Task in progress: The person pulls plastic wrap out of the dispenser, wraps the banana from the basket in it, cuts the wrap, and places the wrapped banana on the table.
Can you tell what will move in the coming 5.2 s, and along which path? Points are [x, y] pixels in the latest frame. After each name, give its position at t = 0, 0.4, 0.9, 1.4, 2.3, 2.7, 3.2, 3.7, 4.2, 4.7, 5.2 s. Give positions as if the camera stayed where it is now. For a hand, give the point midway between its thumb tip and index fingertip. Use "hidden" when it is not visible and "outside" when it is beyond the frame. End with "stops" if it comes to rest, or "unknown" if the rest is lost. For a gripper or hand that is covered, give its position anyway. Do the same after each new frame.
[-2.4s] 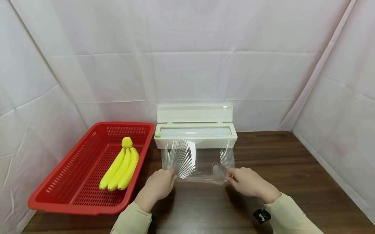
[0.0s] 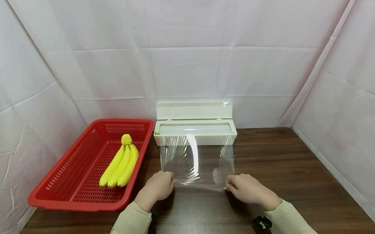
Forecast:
right hand: [227, 185] [228, 186] [228, 187] [229, 188] [230, 191] [230, 192] [229, 194] stops

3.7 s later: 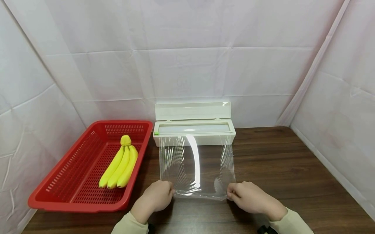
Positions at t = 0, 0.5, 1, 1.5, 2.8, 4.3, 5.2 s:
left hand: [175, 192] [175, 193] [175, 192] [175, 194] [172, 195] [169, 200] [175, 197]

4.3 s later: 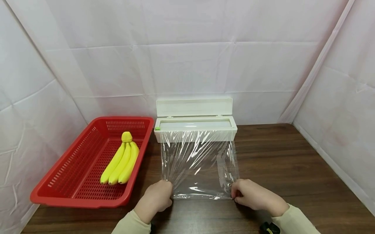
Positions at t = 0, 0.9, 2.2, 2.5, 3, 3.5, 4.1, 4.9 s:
left hand: [170, 196] [176, 194] [176, 185] [176, 182] [174, 179] [172, 176] [171, 169] [169, 161]

